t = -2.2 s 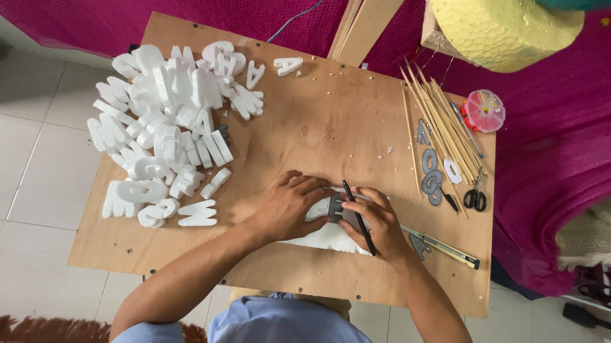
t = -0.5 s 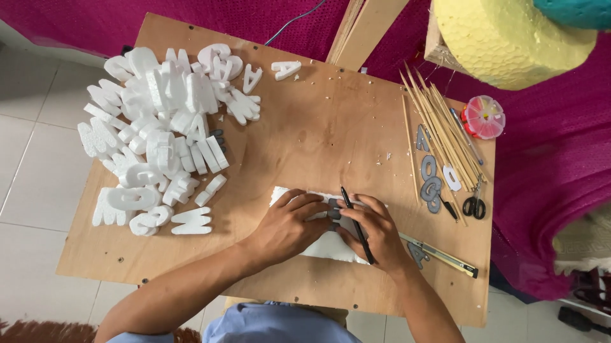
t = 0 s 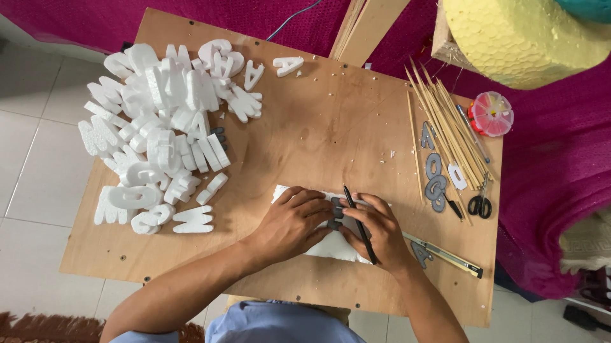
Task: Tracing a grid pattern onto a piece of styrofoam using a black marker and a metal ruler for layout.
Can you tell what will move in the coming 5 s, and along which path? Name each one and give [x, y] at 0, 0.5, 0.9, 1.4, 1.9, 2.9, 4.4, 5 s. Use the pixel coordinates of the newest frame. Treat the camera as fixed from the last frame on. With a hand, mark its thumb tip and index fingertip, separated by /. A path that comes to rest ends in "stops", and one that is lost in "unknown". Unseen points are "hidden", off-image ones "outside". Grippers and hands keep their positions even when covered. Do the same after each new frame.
black marker pen: [359, 224] [360, 224] [360, 224] [360, 224] [361, 224] [360, 224] [358, 224] [393, 238]
left hand: [329, 228]/[331, 216] [329, 225]/[331, 212] [331, 227]/[331, 214] [332, 227]/[330, 215] [327, 225]/[336, 196] [321, 216]/[335, 191] [329, 227]/[328, 215] [328, 226]/[331, 212]
right hand: [340, 228]/[342, 211] [341, 228]/[344, 213] [340, 229]/[342, 212] [340, 229]/[342, 212] [339, 227]/[342, 210] [338, 226]/[341, 210] [341, 227]/[343, 210] [376, 233]/[361, 233]

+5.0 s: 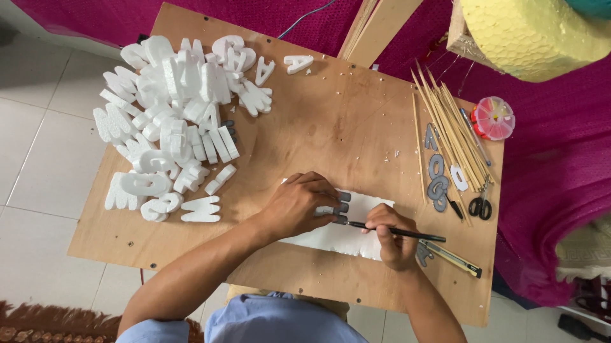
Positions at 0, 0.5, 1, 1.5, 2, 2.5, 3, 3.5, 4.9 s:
black marker pen: [397, 232] [383, 232] [373, 237] [369, 236] [368, 238] [369, 237] [371, 236] [376, 234] [392, 234]
right hand: [381, 226]/[366, 227] [364, 225]/[353, 226] [353, 229]/[345, 229] [348, 227]/[343, 229] [346, 228]/[342, 230] [348, 227]/[343, 231] [348, 227]/[344, 230] [353, 225]/[351, 228] [372, 226]/[364, 228]

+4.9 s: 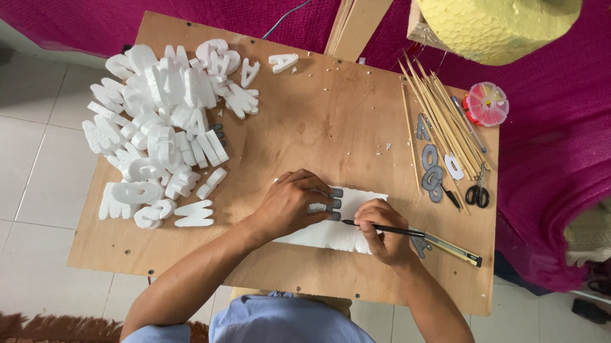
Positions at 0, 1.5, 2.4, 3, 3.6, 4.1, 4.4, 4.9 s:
black marker pen: [383, 228] [391, 218] [379, 217] stops
left hand: [329, 217]/[330, 203] [328, 215]/[337, 218] stops
right hand: [362, 221]/[355, 223] [383, 213]/[360, 213] [364, 210]/[352, 219] stops

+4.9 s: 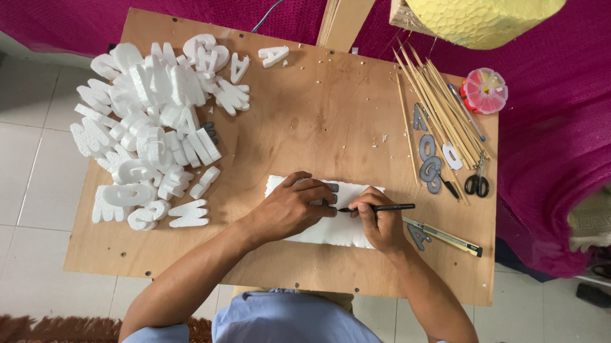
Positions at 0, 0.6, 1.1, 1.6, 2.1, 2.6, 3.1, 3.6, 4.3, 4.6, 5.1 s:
black marker pen: [377, 208] [376, 209] [377, 209] [377, 200] [370, 195] [367, 196] [369, 199] stops
left hand: [321, 211]/[335, 214] [320, 212]/[334, 213] [321, 212]/[335, 214] [320, 210]/[333, 214] [326, 201]/[334, 206] [328, 197]/[331, 201] [321, 209]/[330, 213] [321, 211]/[331, 214] [323, 212]/[330, 215] [324, 212]/[331, 215] [324, 214]/[336, 217]
right hand: [363, 203]/[352, 210] [362, 201]/[349, 208] [363, 201]/[351, 209] [359, 196]/[351, 207] [352, 188]/[344, 198] [352, 192]/[344, 196] [357, 194]/[345, 203] [353, 197]/[344, 204] [349, 199]/[340, 205] [353, 197]/[344, 205] [352, 197]/[347, 208]

